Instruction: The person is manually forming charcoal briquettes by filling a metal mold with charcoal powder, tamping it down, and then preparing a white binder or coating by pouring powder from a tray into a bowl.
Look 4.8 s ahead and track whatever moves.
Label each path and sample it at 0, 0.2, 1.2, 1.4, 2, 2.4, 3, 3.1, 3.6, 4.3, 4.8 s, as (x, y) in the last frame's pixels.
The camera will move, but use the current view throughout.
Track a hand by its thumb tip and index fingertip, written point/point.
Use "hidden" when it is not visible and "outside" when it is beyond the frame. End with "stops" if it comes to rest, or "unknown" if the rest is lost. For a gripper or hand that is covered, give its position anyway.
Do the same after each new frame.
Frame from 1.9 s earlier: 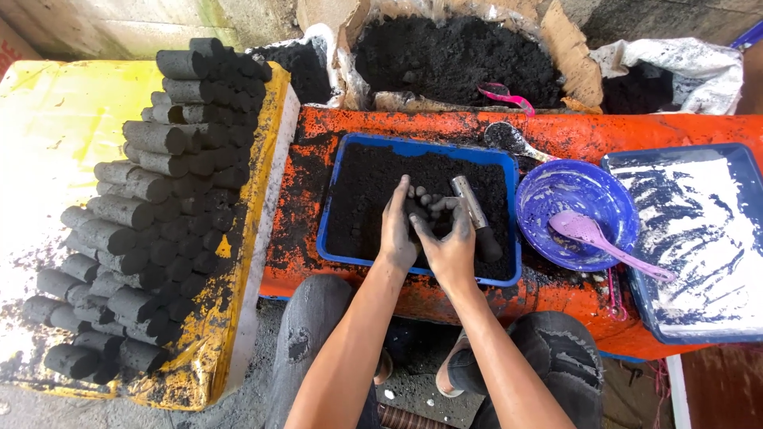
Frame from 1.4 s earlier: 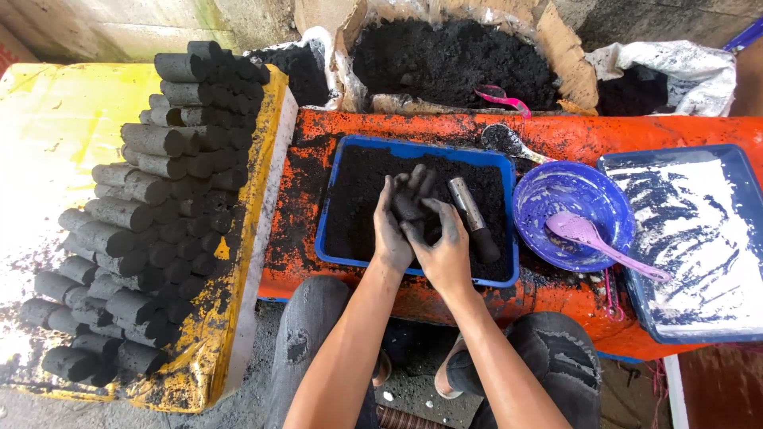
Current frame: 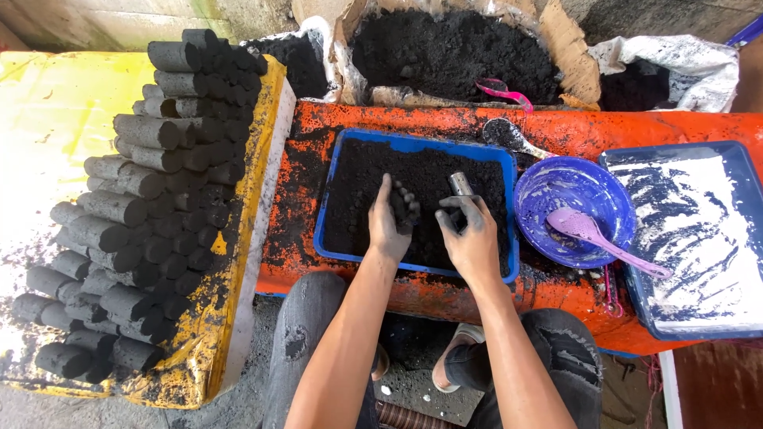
silver metal tube mold: (463, 189) (463, 189) (463, 189) (463, 189) (463, 189) (463, 189) (463, 189) (463, 189) (463, 176) (417, 186) (419, 174)
black tamping rod: (485, 227) (485, 227) (485, 227) (485, 227) (485, 227) (485, 227) (485, 227) (485, 224) (481, 207) (476, 182) (492, 171)
left hand: (387, 177)/(399, 189) (402, 171)/(406, 201) (436, 201)/(421, 175) (431, 205)/(431, 181) (416, 200)/(409, 182) (417, 185)/(406, 180) (428, 206)/(420, 181) (429, 211)/(426, 184) (430, 205)/(430, 180) (401, 205)/(407, 177) (413, 185)/(395, 162)
right hand: (441, 213)/(445, 204) (448, 213)/(448, 207) (456, 254)/(454, 245) (444, 239)/(443, 223) (422, 218)/(421, 189) (439, 206)/(435, 181) (438, 204)/(433, 202) (438, 208)/(435, 192) (467, 215)/(483, 194) (488, 162)/(497, 183) (537, 147)/(536, 162)

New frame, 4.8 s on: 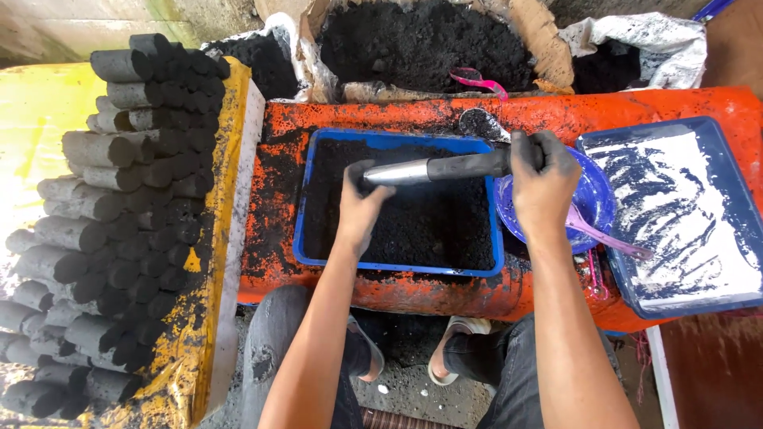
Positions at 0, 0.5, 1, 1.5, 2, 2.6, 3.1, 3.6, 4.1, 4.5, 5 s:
silver metal tube mold: (396, 174) (388, 170) (413, 177) (404, 187) (393, 188) (392, 186) (396, 181) (386, 182) (374, 188) (355, 182) (359, 178)
black tamping rod: (470, 166) (465, 165) (486, 157) (446, 174) (446, 178) (451, 181) (462, 178) (495, 154) (472, 183) stops
left hand: (390, 185)/(371, 162) (369, 169)/(361, 173) (389, 174)/(379, 174) (417, 196)/(415, 168) (401, 204)/(399, 174) (396, 203)/(401, 171) (397, 195)/(401, 165) (395, 197)/(387, 169) (398, 199)/(381, 174) (380, 186)/(363, 171) (382, 183)/(365, 169)
right hand: (514, 139)/(514, 154) (506, 139)/(506, 159) (531, 128)/(539, 130) (445, 160)/(464, 146) (470, 181)/(471, 159) (486, 190)/(490, 169) (505, 160)/(513, 173) (528, 176)/(541, 153) (476, 211)/(485, 186) (380, 247)/(386, 194) (414, 203)/(414, 174)

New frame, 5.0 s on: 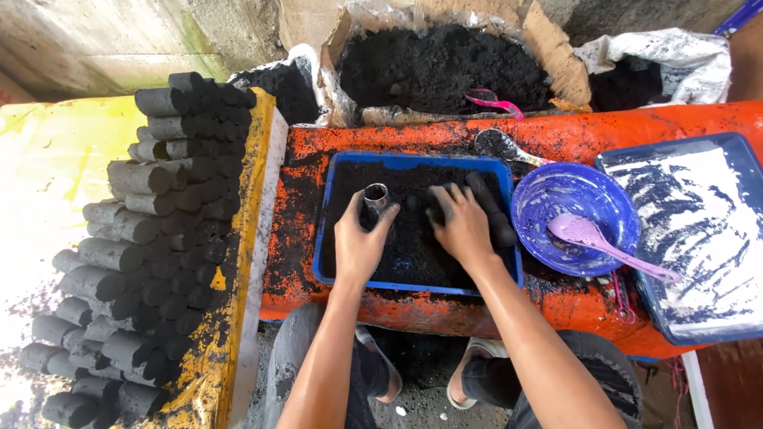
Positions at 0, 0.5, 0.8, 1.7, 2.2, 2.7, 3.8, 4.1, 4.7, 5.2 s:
silver metal tube mold: (376, 201) (384, 198) (384, 200) (390, 199) (394, 202) (391, 197) (395, 201) stops
left hand: (397, 207)/(381, 193) (407, 202)/(390, 192) (407, 203)/(391, 193) (412, 205)/(396, 194) (417, 205)/(400, 193) (413, 203)/(397, 190) (418, 206)/(401, 193) stops
right hand: (430, 224)/(429, 196) (423, 230)/(415, 201) (426, 228)/(420, 212) (442, 267)/(455, 210) (423, 245)/(413, 215) (443, 219)/(444, 200) (447, 261)/(453, 255) (451, 241)/(455, 244) (446, 256)/(436, 223) (447, 240)/(447, 233)

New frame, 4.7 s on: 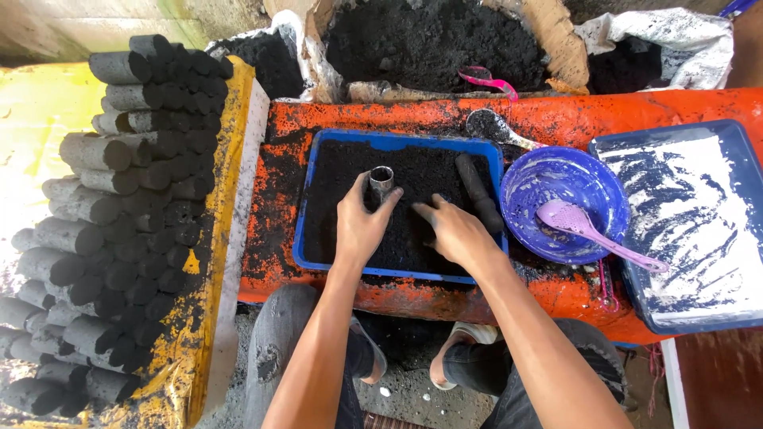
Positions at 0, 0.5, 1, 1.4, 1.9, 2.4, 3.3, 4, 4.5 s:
silver metal tube mold: (380, 184) (381, 183) (383, 182) (385, 183) (387, 185) (393, 185) (357, 179) (335, 192) (333, 206)
black tamping rod: (478, 193) (478, 193) (478, 193) (478, 193) (478, 193) (478, 193) (470, 187) (359, 193) (359, 193)
left hand: (402, 189)/(386, 176) (402, 190)/(385, 176) (403, 191)/(386, 177) (407, 193)/(389, 178) (409, 196)/(393, 181) (419, 198)/(401, 182) (368, 192)/(350, 171) (352, 182)/(308, 144) (436, 218)/(400, 184)
right hand: (430, 241)/(421, 207) (432, 225)/(433, 218) (442, 219)/(449, 228) (474, 260)/(476, 253) (452, 271)/(461, 234) (498, 274)/(500, 264) (466, 226)/(467, 201) (405, 243)/(412, 212) (454, 260)/(466, 195)

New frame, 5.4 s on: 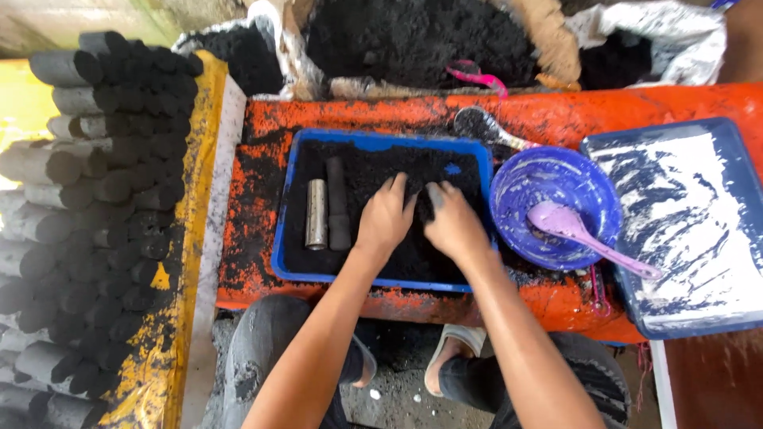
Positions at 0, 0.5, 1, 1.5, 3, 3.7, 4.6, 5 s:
left hand: (411, 198)/(408, 181) (420, 222)/(412, 193) (407, 249)/(417, 208) (404, 224)/(405, 216) (410, 182)/(402, 175) (451, 263)/(425, 190) (416, 231)/(417, 201) (422, 214)/(410, 199)
right hand: (431, 215)/(426, 189) (426, 250)/(431, 204) (446, 252)/(439, 216) (443, 221)/(447, 221) (412, 223)/(413, 207) (438, 209)/(441, 215) (448, 221)/(449, 203) (440, 222)/(442, 203)

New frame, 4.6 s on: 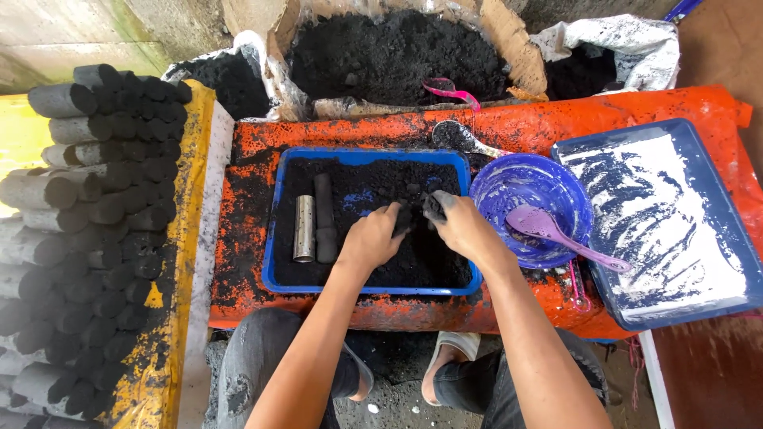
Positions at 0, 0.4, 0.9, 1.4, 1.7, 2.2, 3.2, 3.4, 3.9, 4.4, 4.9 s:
left hand: (400, 236)/(400, 208) (404, 220)/(393, 206) (403, 214)/(390, 206) (396, 213)/(384, 227) (397, 212)/(388, 200) (401, 221)/(399, 202) (407, 219)/(401, 205) (405, 222)/(403, 200) (417, 233)/(407, 225) (418, 246)/(408, 213) (399, 234)/(393, 222)
right hand: (428, 224)/(429, 208) (421, 226)/(422, 208) (426, 219)/(424, 205) (425, 211)/(431, 230) (430, 219)/(430, 214) (436, 216)/(430, 205) (445, 235)/(424, 214) (463, 218)/(453, 190) (585, 238)/(599, 236) (591, 243)/(605, 237) (586, 240)/(613, 226)

